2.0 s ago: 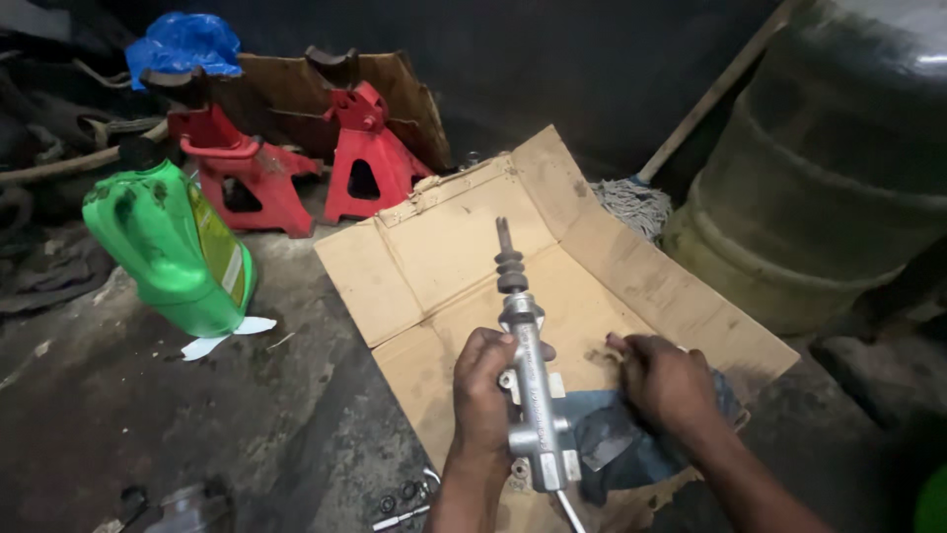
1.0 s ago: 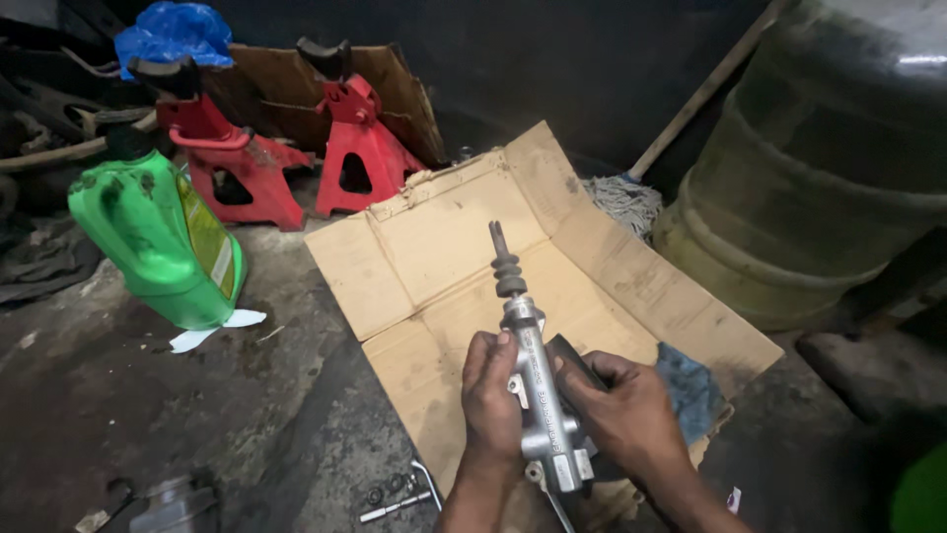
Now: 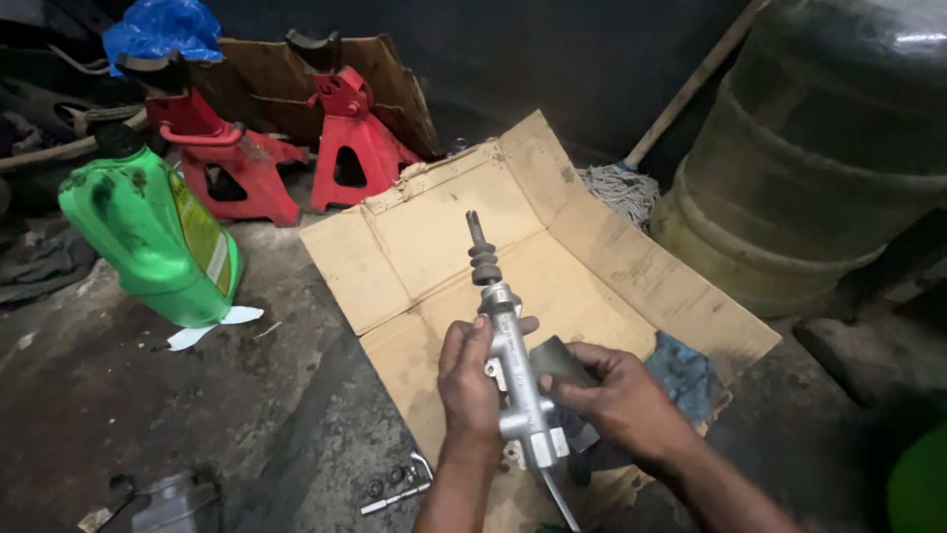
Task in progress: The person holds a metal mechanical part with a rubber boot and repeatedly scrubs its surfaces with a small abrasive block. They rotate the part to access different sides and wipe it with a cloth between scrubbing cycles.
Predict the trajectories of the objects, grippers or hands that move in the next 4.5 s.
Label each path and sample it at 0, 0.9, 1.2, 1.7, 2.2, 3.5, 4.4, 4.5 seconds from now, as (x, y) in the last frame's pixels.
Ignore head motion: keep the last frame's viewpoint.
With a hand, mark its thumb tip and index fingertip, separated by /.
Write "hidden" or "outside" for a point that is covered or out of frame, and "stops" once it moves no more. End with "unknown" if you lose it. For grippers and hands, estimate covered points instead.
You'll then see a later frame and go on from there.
silver metal cylinder with rubber boot: (512, 355) (518, 377) (517, 372) (516, 360) (519, 361) (512, 347) (514, 353) (526, 357)
small dark abrasive block: (561, 370) (559, 374) (556, 371) (590, 367) (558, 351) (574, 351) (557, 359) (558, 355)
left hand: (481, 325)/(497, 337) (489, 335)/(513, 349) (485, 329)/(507, 345) (485, 324)/(504, 335) (484, 318)/(501, 336) (476, 319)/(494, 332) (483, 331)/(502, 341) (493, 317)/(506, 337)
right hand: (542, 382)/(535, 368) (537, 384)/(529, 393) (534, 386)/(531, 396) (584, 353)/(552, 370) (545, 358)/(542, 364) (563, 351)/(555, 367) (538, 372)/(529, 371) (547, 351)/(536, 364)

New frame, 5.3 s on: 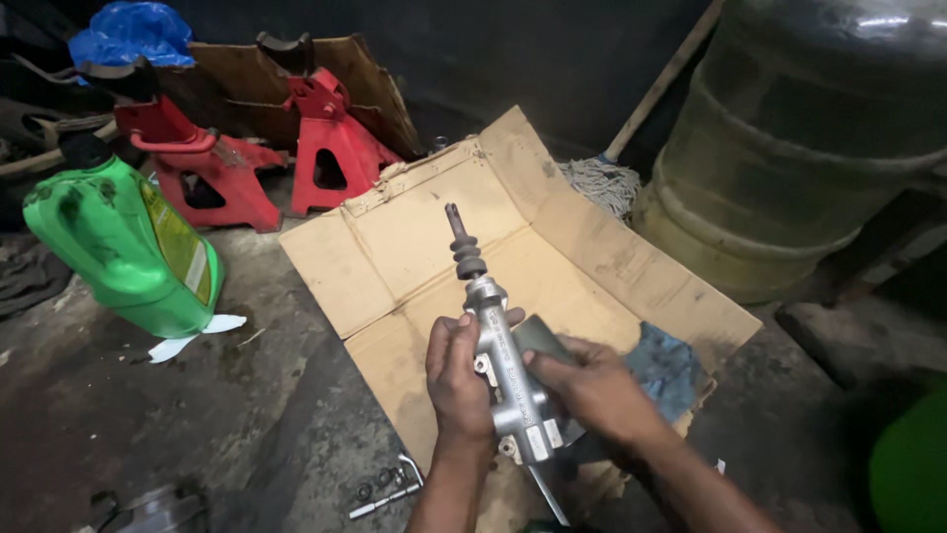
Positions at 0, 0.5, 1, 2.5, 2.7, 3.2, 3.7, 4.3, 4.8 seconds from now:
silver metal cylinder with rubber boot: (500, 346) (491, 348) (502, 347) (502, 355) (494, 349) (492, 348) (502, 347) (483, 340) (427, 335)
small dark abrasive block: (543, 348) (537, 356) (540, 336) (539, 346) (532, 355) (536, 354) (553, 349) (581, 360) (547, 418)
left hand: (463, 316)/(481, 324) (464, 328)/(482, 335) (465, 313)/(478, 335) (468, 314)/(482, 330) (465, 324)/(481, 331) (465, 334)/(477, 344) (467, 321)/(483, 332) (450, 305)/(466, 321) (379, 303)/(423, 302)
right hand: (543, 356)/(534, 355) (529, 370)/(520, 365) (521, 349)/(514, 348) (528, 346)/(526, 352) (524, 359)/(535, 335) (515, 365)/(534, 344) (545, 345)/(547, 348) (560, 383)/(574, 361) (523, 453)/(547, 442)

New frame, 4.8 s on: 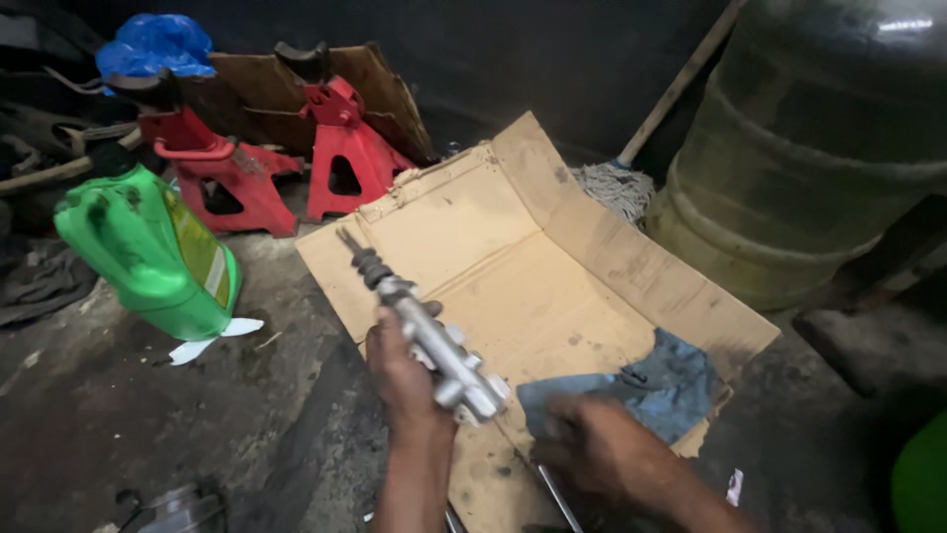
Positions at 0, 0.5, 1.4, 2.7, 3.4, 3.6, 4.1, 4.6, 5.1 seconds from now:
silver metal cylinder with rubber boot: (431, 338) (457, 335) (515, 366) (496, 365) (537, 371) (540, 367) (531, 368) (529, 372) (518, 369)
small dark abrasive block: (552, 420) (542, 396) (571, 356) (567, 380) (586, 347) (586, 335) (587, 346) (578, 351) (566, 351)
left hand: (383, 305)/(427, 304) (410, 301)/(437, 294) (500, 349)/(526, 348) (482, 343)/(488, 327) (521, 358)/(516, 338) (519, 368)/(509, 349) (503, 359)/(494, 359) (501, 362)/(495, 361) (485, 363)/(488, 360)
right hand: (528, 455)/(552, 445) (517, 393)/(518, 395) (542, 356)/(532, 321) (574, 373)/(572, 378) (562, 364)/(572, 313) (577, 353)/(575, 345) (579, 360)/(579, 351) (573, 365)/(580, 363) (563, 368)/(576, 367)

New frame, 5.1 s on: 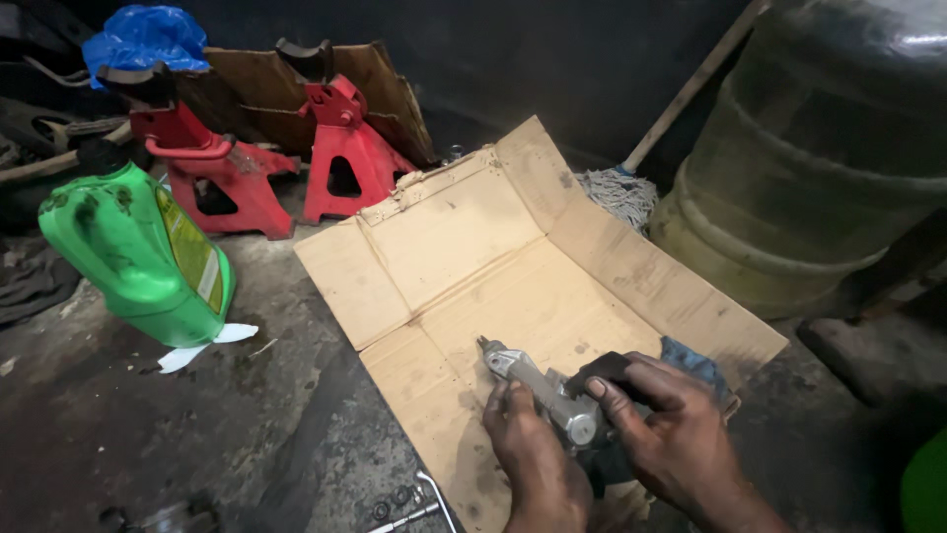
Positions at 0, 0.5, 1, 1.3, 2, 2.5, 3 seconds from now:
small dark abrasive block: (599, 376) (595, 379) (594, 370) (589, 375) (588, 380) (582, 374) (582, 362)
left hand: (510, 384)/(510, 379) (513, 387)/(530, 375) (503, 386)/(519, 372) (504, 385)/(525, 375) (505, 379)/(527, 368) (501, 379)/(521, 366) (511, 381)/(530, 374)
right hand: (597, 393)/(609, 393) (594, 398)/(599, 393) (590, 394)/(598, 396) (585, 391)/(589, 384) (591, 387)/(590, 378) (578, 388)/(593, 397) (577, 384)/(596, 391)

